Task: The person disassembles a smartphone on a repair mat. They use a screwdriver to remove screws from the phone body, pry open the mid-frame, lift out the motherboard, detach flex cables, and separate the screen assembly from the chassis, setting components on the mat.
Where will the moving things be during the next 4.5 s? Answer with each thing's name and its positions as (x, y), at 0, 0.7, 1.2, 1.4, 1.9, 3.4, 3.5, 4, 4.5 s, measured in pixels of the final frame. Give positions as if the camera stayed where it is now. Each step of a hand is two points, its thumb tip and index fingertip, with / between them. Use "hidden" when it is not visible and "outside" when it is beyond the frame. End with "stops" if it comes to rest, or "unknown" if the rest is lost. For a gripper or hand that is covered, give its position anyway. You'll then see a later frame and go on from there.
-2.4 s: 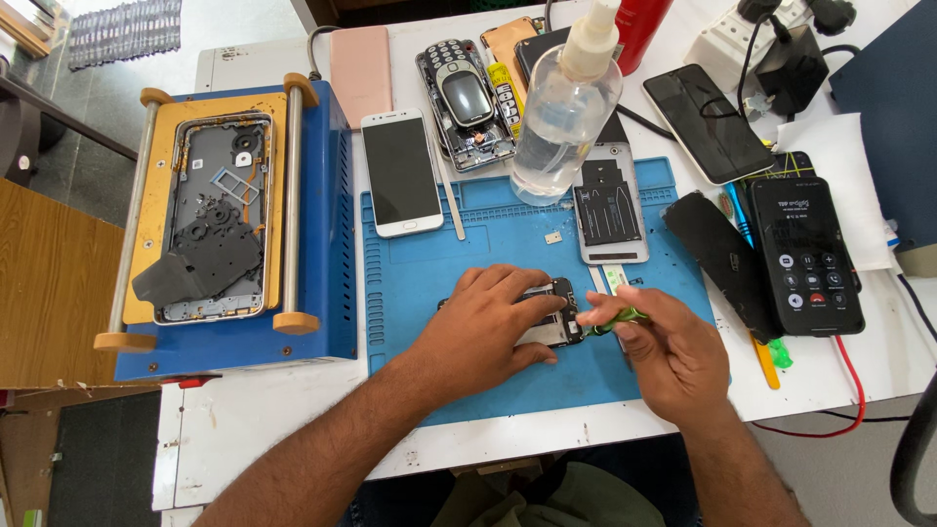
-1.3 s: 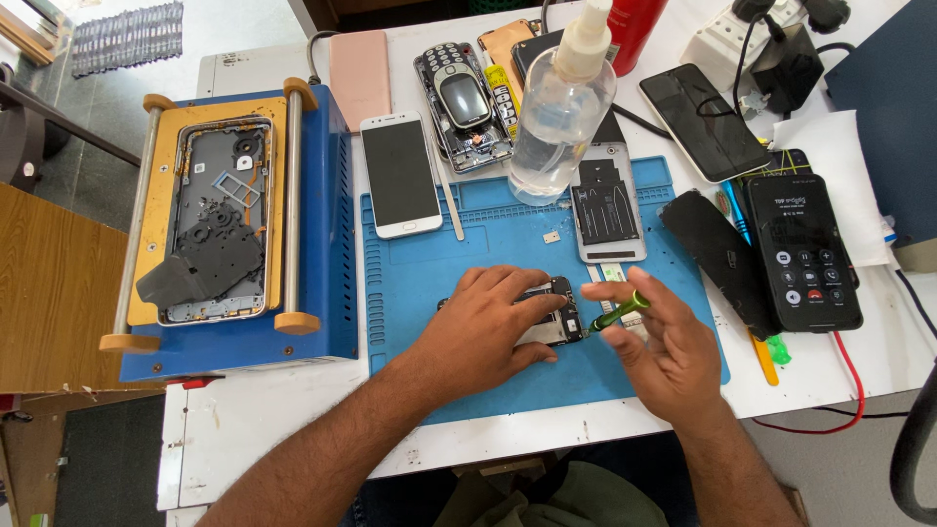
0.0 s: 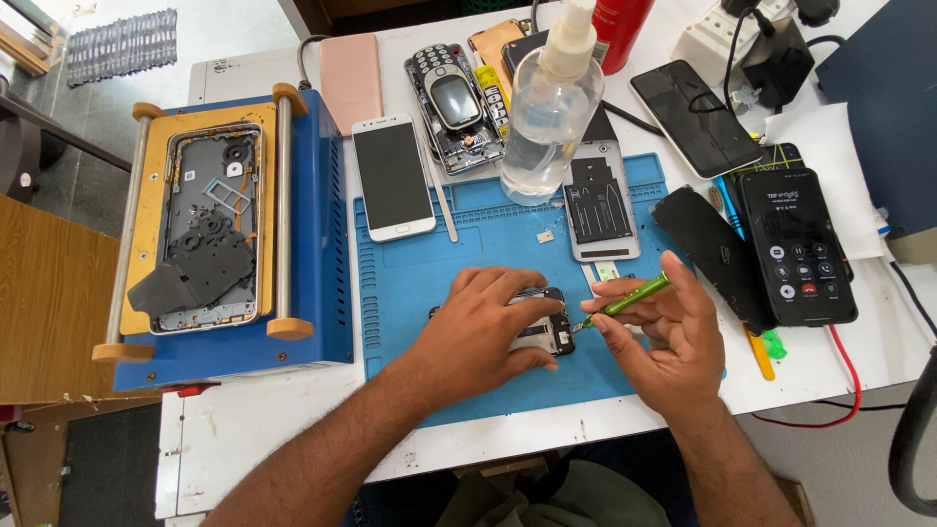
green precision screwdriver: (625, 302) (631, 306) (603, 325) (601, 326) (585, 342) (590, 334) stops
left hand: (551, 370)/(555, 311) (554, 344)/(560, 336) (545, 373)/(547, 303) (545, 389)/(555, 307) (545, 382)/(552, 306) (557, 362)/(555, 328) (557, 364)/(553, 346) stops
right hand: (606, 325)/(662, 257) (608, 326)/(670, 267) (587, 346)/(617, 293) (585, 346)/(613, 294) (563, 375)/(589, 321) (577, 359)/(586, 311) (579, 353)/(592, 309) (581, 344)/(591, 305) (573, 359)/(589, 303)

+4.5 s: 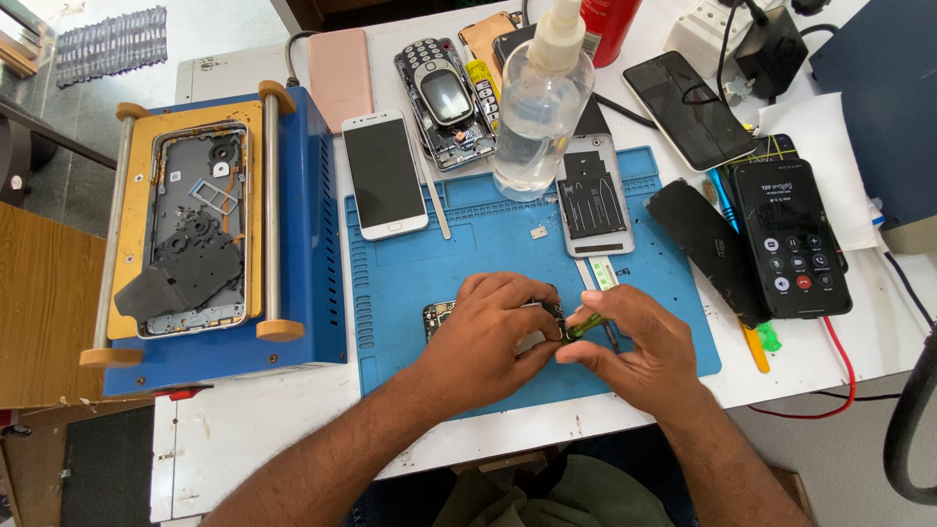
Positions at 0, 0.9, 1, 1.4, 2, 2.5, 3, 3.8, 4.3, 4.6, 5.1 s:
green precision screwdriver: (587, 325) (580, 335) (586, 334) (580, 332) (589, 331) (587, 320) (617, 308) (645, 301) (640, 298) (632, 300) (632, 298)
left hand: (552, 352)/(549, 346) (534, 364)/(539, 321) (532, 364)/(538, 318) (535, 364)/(542, 312) (540, 369)/(543, 319) (541, 367)/(543, 315) (546, 353)/(546, 328) (547, 341)/(552, 334) (490, 293)/(502, 284) (526, 354)/(536, 326) (536, 369)/(555, 339)
right hand: (568, 354)/(583, 298) (566, 356)/(568, 314) (580, 357)/(576, 317) (581, 353)/(583, 307) (582, 348)/(587, 305) (571, 353)/(601, 277) (592, 330)/(644, 263) (618, 316)/(689, 258) (613, 317)/(677, 255) (607, 316)/(667, 258) (608, 314)/(667, 256)

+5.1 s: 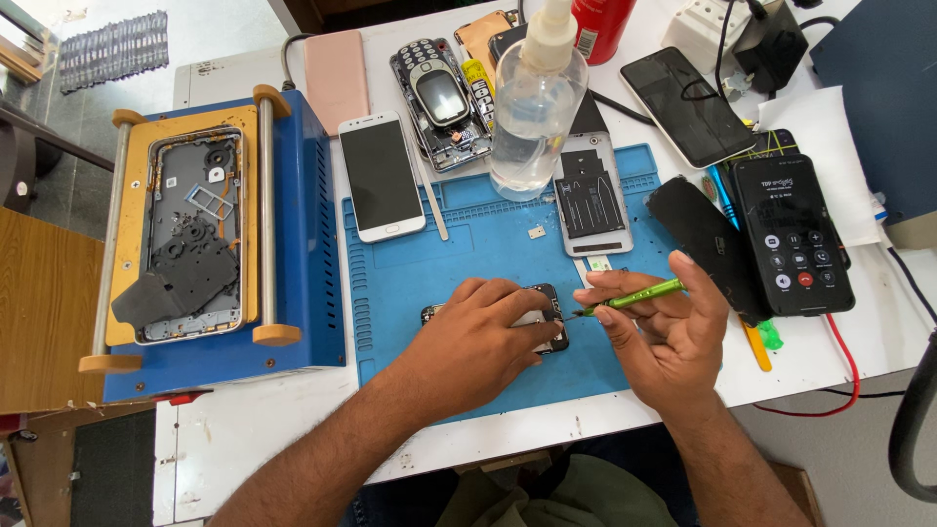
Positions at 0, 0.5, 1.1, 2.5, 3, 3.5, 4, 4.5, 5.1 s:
green precision screwdriver: (631, 297) (631, 296) (637, 287) (619, 311) (610, 307) (591, 308) (588, 309) (580, 320) (589, 312)
opened smartphone with exposed circuit board: (496, 325) (496, 324) (496, 322) (509, 333) (507, 334) (504, 331) (504, 333) (499, 344) (506, 333)
left hand: (535, 369)/(554, 339) (533, 364)/(552, 329) (487, 383)/(457, 302) (487, 385)/(487, 296) (488, 386)/(485, 299) (553, 391)/(558, 312) (545, 391)/(550, 324) (536, 402)/(541, 332) (536, 388)/(554, 327)
right hand: (607, 313)/(665, 254) (609, 312)/(667, 254) (611, 305)/(676, 240) (600, 323)/(639, 270) (591, 318)/(619, 273) (568, 329)/(602, 278) (569, 329)/(586, 285) (567, 335)/(574, 297) (587, 321)/(598, 283)

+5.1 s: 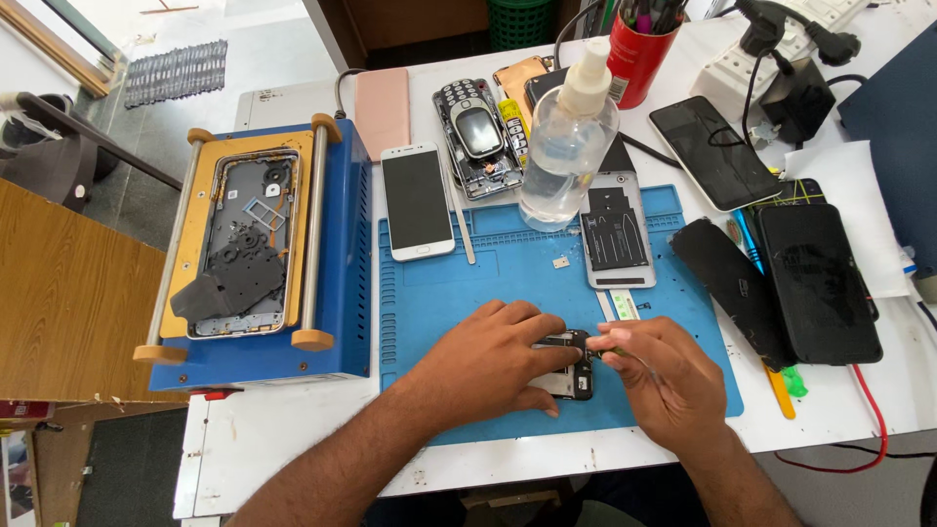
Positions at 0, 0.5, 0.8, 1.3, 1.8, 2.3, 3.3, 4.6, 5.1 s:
green precision screwdriver: (609, 348) (610, 344) (609, 349) (613, 344) (618, 336) (642, 303) (611, 254) (634, 230) (578, 276)
opened smartphone with exposed circuit board: (524, 363) (527, 362) (526, 364) (526, 365) (527, 363) (515, 359) (508, 361) (545, 341) (544, 319)
small black speaker module: (583, 366) (583, 366) (583, 366) (583, 366) (583, 366) (583, 366) (583, 366) (597, 368) (563, 369)
left hand: (552, 421)/(572, 362) (547, 417)/(572, 370) (543, 422)/(566, 378) (544, 421)/(568, 376) (565, 430)/(568, 354) (554, 426)/(560, 335) (563, 385)/(571, 382) (506, 355)/(511, 281) (518, 285)/(519, 251)
right hand: (606, 358)/(619, 320) (597, 360)/(620, 320) (602, 363)/(615, 321) (613, 358)/(617, 318) (601, 360)/(627, 308) (628, 334)/(691, 252) (598, 279)/(650, 206) (608, 256)/(609, 219) (570, 304)/(564, 276)

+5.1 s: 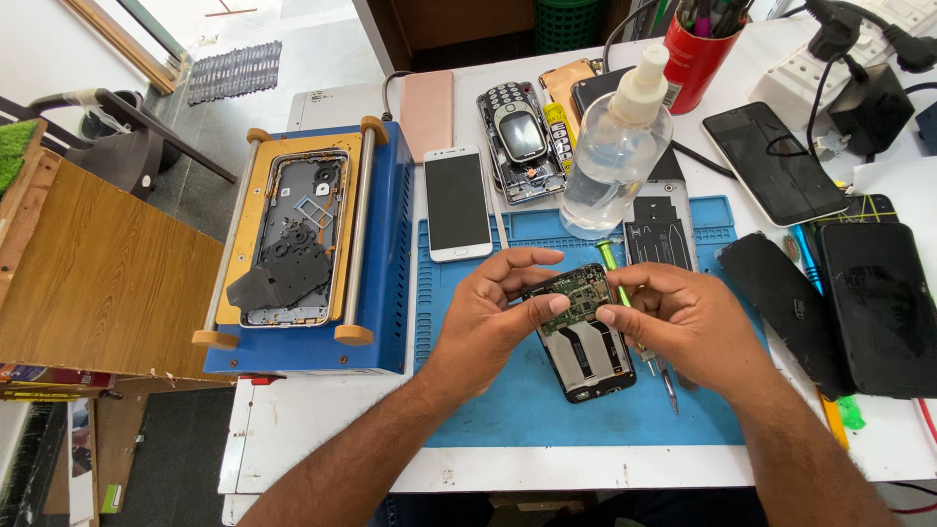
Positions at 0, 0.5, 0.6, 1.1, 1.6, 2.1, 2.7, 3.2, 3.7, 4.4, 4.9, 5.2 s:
green precision screwdriver: (619, 290) (634, 309) (631, 319) (627, 301) (675, 261) (622, 299) (623, 293) (613, 305) (631, 291) (620, 287) (622, 297) (610, 305)
opened smartphone with exposed circuit board: (581, 332) (578, 314) (575, 317) (564, 335) (565, 329) (571, 341) (574, 340) (565, 334) (561, 333) (561, 335) (562, 332) (547, 325)
small black speaker module: (600, 388) (568, 378) (566, 383) (557, 403) (563, 394) (571, 394) (571, 391) (567, 395) (568, 395) (569, 394) (568, 396) (556, 389)
left hand: (557, 298)/(559, 262) (562, 299)/(583, 289) (556, 300)/(577, 292) (553, 307)/(571, 295) (510, 275)/(599, 290) (530, 306)/(595, 308) (544, 313)/(590, 298) (554, 312)/(578, 297) (545, 319)/(577, 293) (551, 333)/(576, 296) (538, 315)/(570, 296) (505, 281)/(567, 296)
right hand: (609, 318)/(604, 289) (618, 297)/(615, 285) (612, 300)/(609, 288) (607, 313)/(604, 294) (623, 302)/(630, 277) (580, 344)/(590, 321) (587, 338)/(593, 323) (585, 347)/(583, 329) (591, 333)/(595, 311) (598, 327)/(595, 319) (590, 333)/(587, 307) (584, 350)/(588, 336)

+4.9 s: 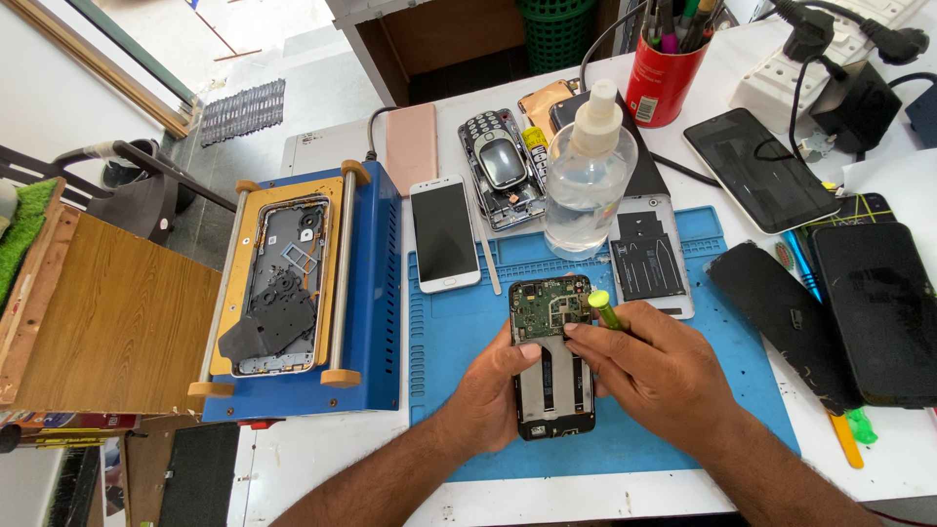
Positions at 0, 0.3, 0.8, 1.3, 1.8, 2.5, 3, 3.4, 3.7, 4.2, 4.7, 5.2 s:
green precision screwdriver: (609, 318) (598, 326) (590, 330) (594, 349) (602, 358) (597, 342) (613, 335) (558, 353) (567, 353) (591, 362) (606, 329) (603, 361)
opened smartphone with exposed circuit board: (553, 356) (539, 348) (530, 339) (513, 323) (511, 318) (555, 353) (527, 326) (517, 318) (515, 315) (512, 312) (518, 317) (524, 325)
small black speaker module: (556, 426) (546, 418) (543, 406) (532, 389) (528, 384) (551, 421) (536, 392) (525, 384) (540, 399) (566, 419) stops
left hand: (527, 341)/(561, 317) (493, 307)/(558, 317) (479, 299)/(560, 285) (454, 289)/(538, 275) (453, 281)/(539, 272) (500, 312)/(572, 321) (463, 280)/(560, 282) (450, 275)/(543, 272) (447, 273)/(542, 270) (439, 273)/(541, 271) (446, 275)/(548, 277) (458, 277)/(561, 287)
right hand: (580, 356)/(574, 331) (575, 374)/(578, 360) (584, 385)/(589, 380) (591, 407)/(601, 403) (604, 420)/(606, 412) (573, 389)/(572, 370) (570, 397)/(575, 362) (555, 409)/(544, 368) (561, 417)/(552, 377) (589, 440)/(588, 408) (599, 371)/(596, 350) (806, 303)/(876, 259)

